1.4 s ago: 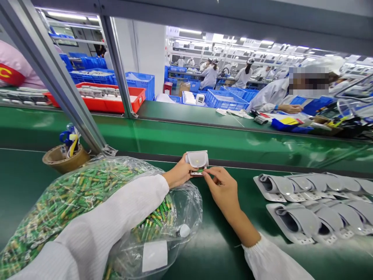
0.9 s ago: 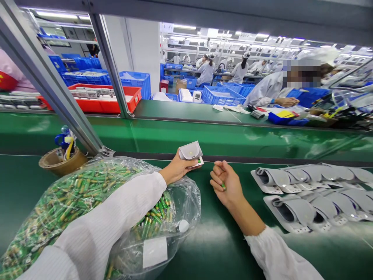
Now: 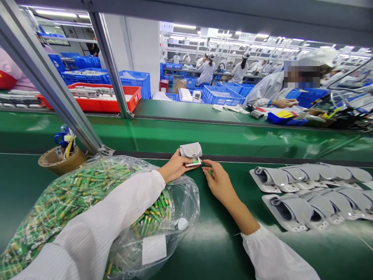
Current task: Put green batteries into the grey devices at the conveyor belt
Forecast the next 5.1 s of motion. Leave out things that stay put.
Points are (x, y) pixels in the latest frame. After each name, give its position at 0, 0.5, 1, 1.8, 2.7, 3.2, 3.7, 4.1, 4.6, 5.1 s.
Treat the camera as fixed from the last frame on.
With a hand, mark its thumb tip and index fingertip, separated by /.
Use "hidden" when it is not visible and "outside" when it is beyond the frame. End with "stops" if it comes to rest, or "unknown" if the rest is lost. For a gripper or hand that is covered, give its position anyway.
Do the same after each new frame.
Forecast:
grey wrist-cuff device: (191, 152) (195, 154) (195, 154) (201, 159) (208, 160) (199, 152) (200, 154) (201, 158) (203, 157) (205, 158)
left hand: (195, 161)/(190, 149) (199, 162)/(190, 147) (198, 164)/(191, 148) (201, 169)/(199, 151) (203, 169)/(208, 146) (193, 150)/(190, 141) (193, 152)/(195, 144) (195, 154)/(198, 149) (195, 156)/(202, 150) (193, 156)/(206, 155)
right hand: (206, 171)/(203, 161) (207, 174)/(209, 164) (206, 163)/(211, 163) (200, 166)/(203, 168) (207, 167)/(207, 167) (203, 167)/(199, 165) (198, 173)/(193, 160) (200, 175)/(191, 163) (202, 172)/(193, 164) (201, 175)/(194, 161)

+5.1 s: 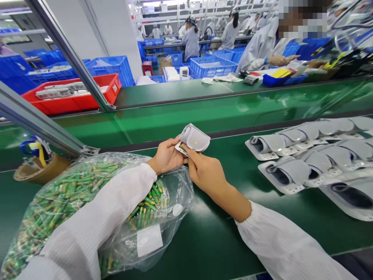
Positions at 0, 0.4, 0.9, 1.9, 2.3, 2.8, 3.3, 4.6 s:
grey wrist-cuff device: (194, 140) (191, 140) (185, 134) (188, 138) (191, 138) stops
left hand: (179, 140)/(194, 136) (179, 142)/(193, 140) (179, 141)/(181, 127) (185, 149)/(181, 135) (182, 154)/(185, 135) (184, 140)/(185, 133) (181, 143)/(186, 132) (183, 144)/(186, 134)
right hand: (191, 158)/(183, 145) (189, 159)/(179, 148) (200, 148)/(192, 151) (190, 153)/(186, 149) (189, 152)/(187, 148) (190, 155)/(182, 144) (193, 153)/(192, 150) (194, 153)/(191, 152)

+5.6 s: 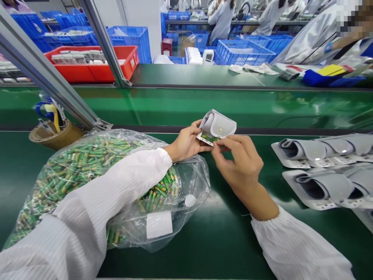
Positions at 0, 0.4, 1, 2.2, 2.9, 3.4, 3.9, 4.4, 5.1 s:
grey wrist-cuff device: (217, 127) (210, 125) (213, 127) (216, 125) (227, 124) (207, 117) (214, 124) (218, 126) (214, 126)
left hand: (202, 132)/(207, 122) (200, 131)/(203, 118) (204, 132)/(207, 125) (206, 131)/(205, 119) (221, 135)/(215, 116) (198, 121)/(199, 119) (204, 127)/(206, 123) (207, 129)/(208, 126) (203, 133)/(206, 126)
right hand: (217, 146)/(217, 144) (223, 148)/(209, 143) (210, 150)/(204, 135) (211, 146)/(211, 139) (213, 139)/(211, 139) (214, 138)/(213, 137) (222, 134)/(218, 137) (219, 136)/(221, 138) (216, 141)/(211, 142)

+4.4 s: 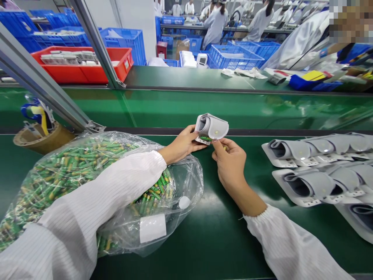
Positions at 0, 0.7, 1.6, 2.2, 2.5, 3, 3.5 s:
grey wrist-cuff device: (211, 128) (207, 128) (195, 121) (200, 130) (204, 132) (202, 132) (207, 138)
green battery: (206, 138) (199, 139) (193, 132) (197, 141) hidden hidden hidden
green battery: hidden hidden (208, 149) (202, 144) (198, 143) (195, 144) hidden
left hand: (200, 131)/(202, 128) (197, 136)/(200, 128) (194, 128)/(192, 121) (197, 138)/(193, 128) (194, 142)/(195, 130) (197, 140)/(194, 131) (204, 148)/(208, 126)
right hand: (212, 138)/(214, 140) (209, 143)/(205, 144) (206, 140)/(208, 139) (206, 146)/(203, 143) (205, 147)/(200, 145) (203, 148)/(200, 145) (218, 133)/(210, 135)

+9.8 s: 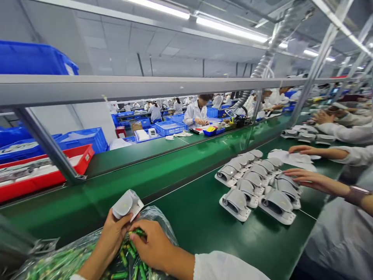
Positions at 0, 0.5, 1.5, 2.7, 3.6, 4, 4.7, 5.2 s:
grey wrist-cuff device: (128, 206) (137, 210) (143, 211) (132, 212) (142, 216) stops
green battery: (139, 232) (143, 223) (145, 224) (140, 218) hidden hidden hidden hidden
green battery: hidden hidden hidden hidden (152, 225) (153, 225) (148, 228) (146, 230)
left hand: (134, 213)/(125, 203) (139, 224)/(133, 207) (143, 226)/(140, 210) (137, 223)/(129, 214) (144, 230)/(133, 214) (147, 232)/(137, 212) (145, 226)/(139, 212) (143, 229)/(136, 210)
right hand: (132, 238)/(128, 233) (145, 221)/(147, 216) (148, 222)/(150, 219) (141, 253)/(138, 239) (147, 228)/(152, 221) (150, 226)/(150, 223) (148, 227)/(148, 227) (148, 228)/(148, 228)

